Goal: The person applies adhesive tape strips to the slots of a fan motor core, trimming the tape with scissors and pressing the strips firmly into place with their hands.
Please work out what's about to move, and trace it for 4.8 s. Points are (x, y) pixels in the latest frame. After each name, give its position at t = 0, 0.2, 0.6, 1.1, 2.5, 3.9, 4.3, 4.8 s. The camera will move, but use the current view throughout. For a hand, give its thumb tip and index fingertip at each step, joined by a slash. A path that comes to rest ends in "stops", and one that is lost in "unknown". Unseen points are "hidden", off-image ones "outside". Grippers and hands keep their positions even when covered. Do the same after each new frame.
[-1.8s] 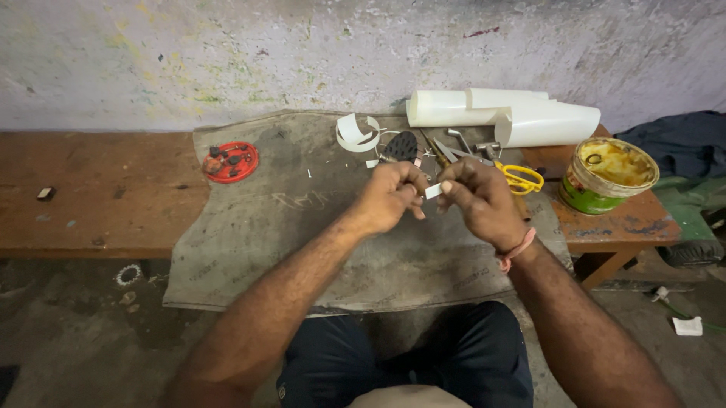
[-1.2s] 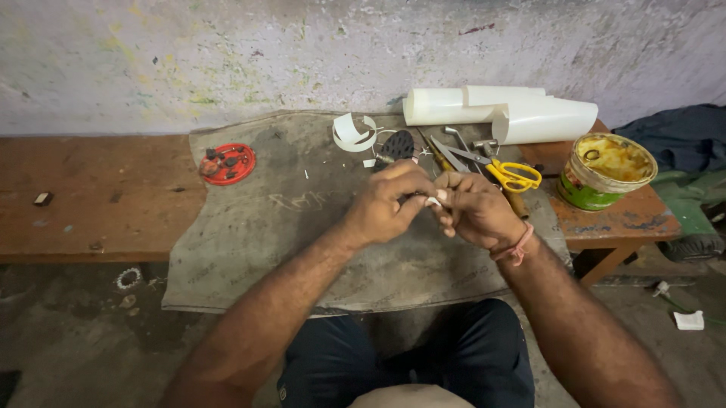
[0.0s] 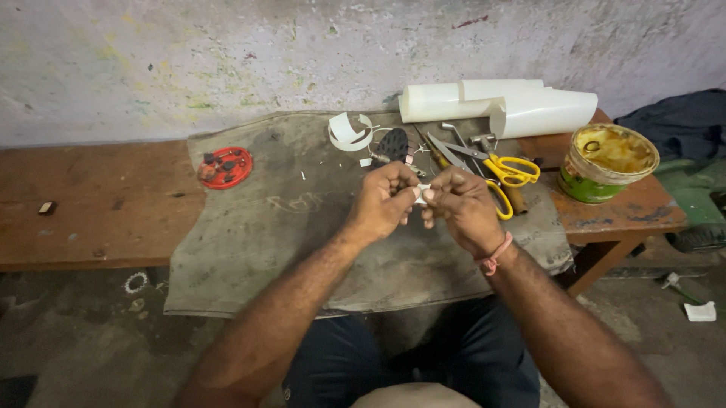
round slotted fan motor core: (391, 147) (391, 147) (391, 147) (391, 147) (376, 139) stops
small folded white tape piece: (421, 194) (421, 195) (422, 192) (417, 202) (411, 174) hidden hidden hidden
left hand: (417, 191)/(416, 188) (416, 190)/(415, 189) (418, 192)/(419, 185) (409, 204)/(408, 203) (373, 158)/(364, 153) (375, 155)/(369, 140) stops
right hand: (430, 191)/(432, 192) (429, 192)/(430, 190) (428, 190)/(432, 191) (419, 210)/(421, 199) (411, 184)/(417, 175) (383, 139)/(384, 138) (382, 145)/(383, 139) (385, 146)/(390, 138)

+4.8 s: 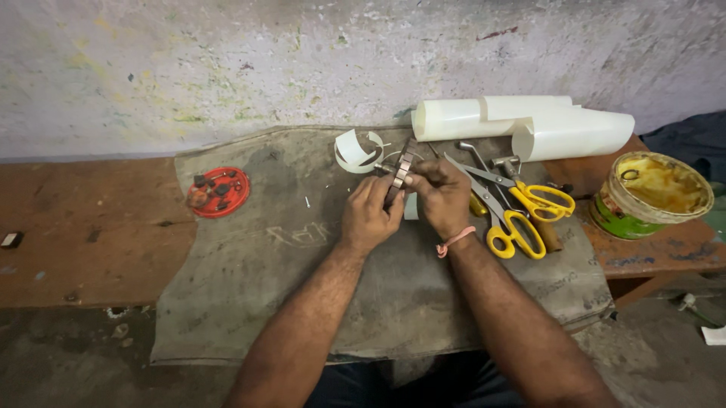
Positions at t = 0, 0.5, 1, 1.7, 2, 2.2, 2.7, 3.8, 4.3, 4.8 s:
round slotted fan motor core: (402, 172) (398, 172) (402, 175) (402, 176) (418, 179) (416, 180) (416, 183) (423, 180) (427, 181) (431, 182)
small folded white tape piece: hidden (406, 172) (407, 171) (409, 170) hidden hidden hidden hidden (415, 180) (420, 183)
left hand: (400, 193)/(393, 178) (397, 191)/(388, 177) (399, 193)/(392, 179) (402, 197)/(394, 182) (422, 209)/(406, 191) (422, 212)/(408, 189) (420, 213)/(414, 178) (417, 176)/(412, 175) (416, 180)/(410, 182) (419, 181)/(416, 183)
right hand: (408, 178)/(414, 170) (411, 181)/(413, 177) (409, 180)/(411, 178) (411, 182)/(410, 180) (434, 180)/(430, 188) (434, 185)/(427, 190) (433, 185)/(430, 192) stops

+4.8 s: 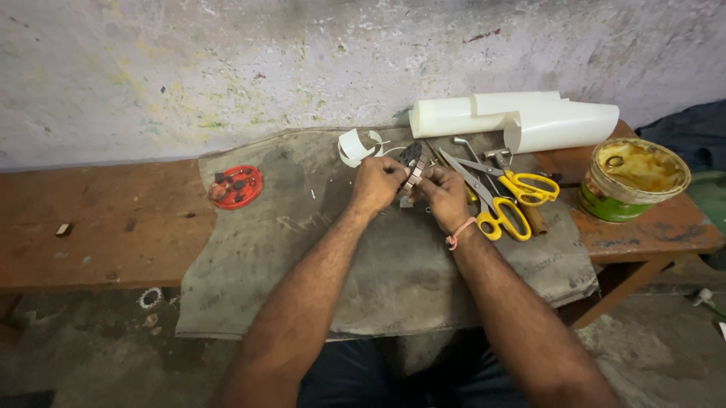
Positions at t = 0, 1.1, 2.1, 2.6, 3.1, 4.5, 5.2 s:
round slotted fan motor core: (415, 168) (367, 158) (360, 168) (358, 169) (391, 161) (397, 162) (397, 162)
left hand: (406, 169)/(404, 172) (356, 166)/(349, 152) (347, 174)/(334, 172) (344, 174)/(339, 175) (380, 163)/(372, 163) (319, 149)/(314, 132) (343, 169)/(343, 164)
right hand: (418, 178)/(415, 181) (398, 189)/(399, 174) (415, 189)/(417, 173) (411, 191)/(414, 179) (415, 180)/(420, 175) (421, 185)/(427, 170) (489, 221)/(499, 201)

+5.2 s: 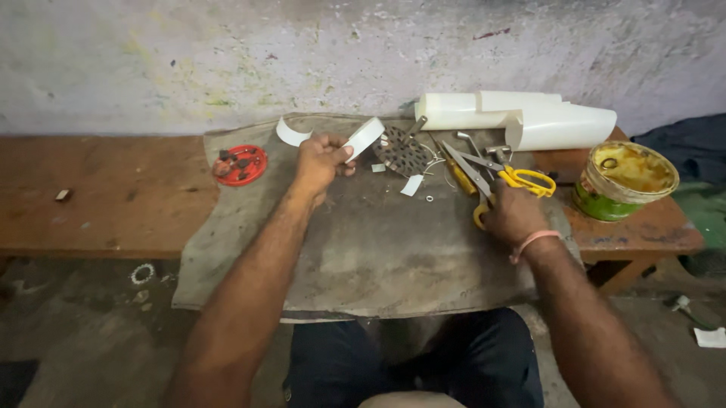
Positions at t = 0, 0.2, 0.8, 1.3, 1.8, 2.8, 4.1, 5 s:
large yellow-handled scissors: (483, 188) (480, 186) (398, 193) (392, 192) (391, 194) (383, 200) (472, 179) (476, 180)
long curled white tape strip: (364, 137) (360, 136) (344, 104) (363, 114) (367, 115) (338, 127) (346, 144) (346, 144)
left hand: (349, 148)/(348, 143) (344, 147)/(345, 142) (337, 103)/(339, 104) (340, 108)/(342, 111) (342, 114)/(344, 117) (328, 128)/(331, 130) (397, 202)/(402, 199) (392, 206)/(394, 186)
right hand: (486, 209)/(496, 191) (488, 205)/(496, 180) (414, 222)/(399, 193) (410, 222)/(395, 193) (406, 222)/(392, 194) (395, 223)/(383, 200) (474, 203)/(482, 200) (419, 213)/(418, 200)

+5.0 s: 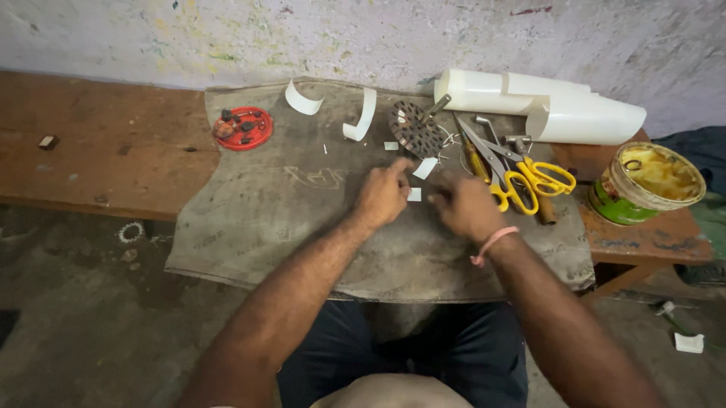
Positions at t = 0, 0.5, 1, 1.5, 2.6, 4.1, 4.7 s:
yellow-handled scissors: (526, 163) (526, 163) (526, 163) (526, 163) (526, 163) (485, 222) (486, 229)
left hand: (407, 189)/(411, 169) (407, 190)/(410, 161) (408, 190)/(409, 174) (406, 191)/(411, 175) (401, 198)/(410, 183) (410, 207)/(410, 164) (423, 199)/(418, 173)
right hand: (435, 199)/(436, 186) (420, 194)/(415, 187) (423, 193)/(418, 190) (422, 193)/(418, 189) (454, 171)/(458, 160) (439, 203)/(444, 195) (434, 204)/(436, 197)

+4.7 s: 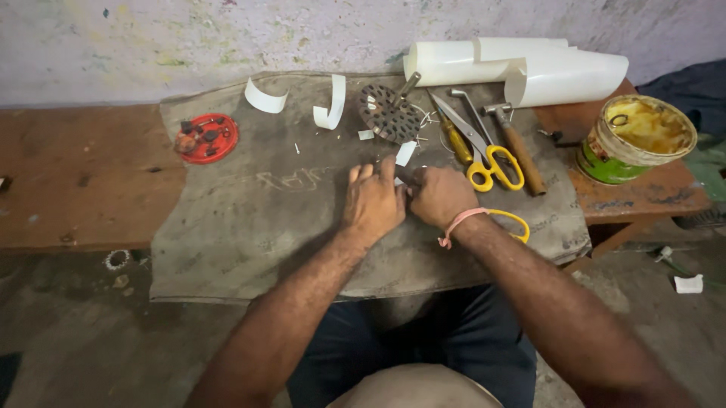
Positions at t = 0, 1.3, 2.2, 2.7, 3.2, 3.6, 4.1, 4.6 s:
large yellow-handled scissors: (481, 147) (481, 147) (481, 147) (481, 147) (481, 147) (481, 147) (474, 140) (456, 163)
yellow-handled scissors: (472, 210) (484, 207) (458, 196) (457, 200) (474, 223) (485, 223) (482, 241) (482, 241)
small square white tape piece: (398, 181) hidden (390, 183) (391, 181) (393, 183) (390, 182) (395, 161) (378, 133)
left hand: (401, 188)/(392, 161) (389, 178)/(371, 157) (371, 189)/(389, 153) (375, 187)/(387, 172) (377, 188)/(389, 172) (389, 185)/(391, 161) (401, 162)/(399, 158) (380, 133)/(382, 124)
right hand: (413, 191)/(415, 183) (438, 190)/(421, 171) (416, 198)/(394, 178) (419, 207)/(399, 186) (424, 216)/(402, 193) (426, 225)/(401, 204) (482, 169)/(487, 152) (466, 191)/(464, 144)

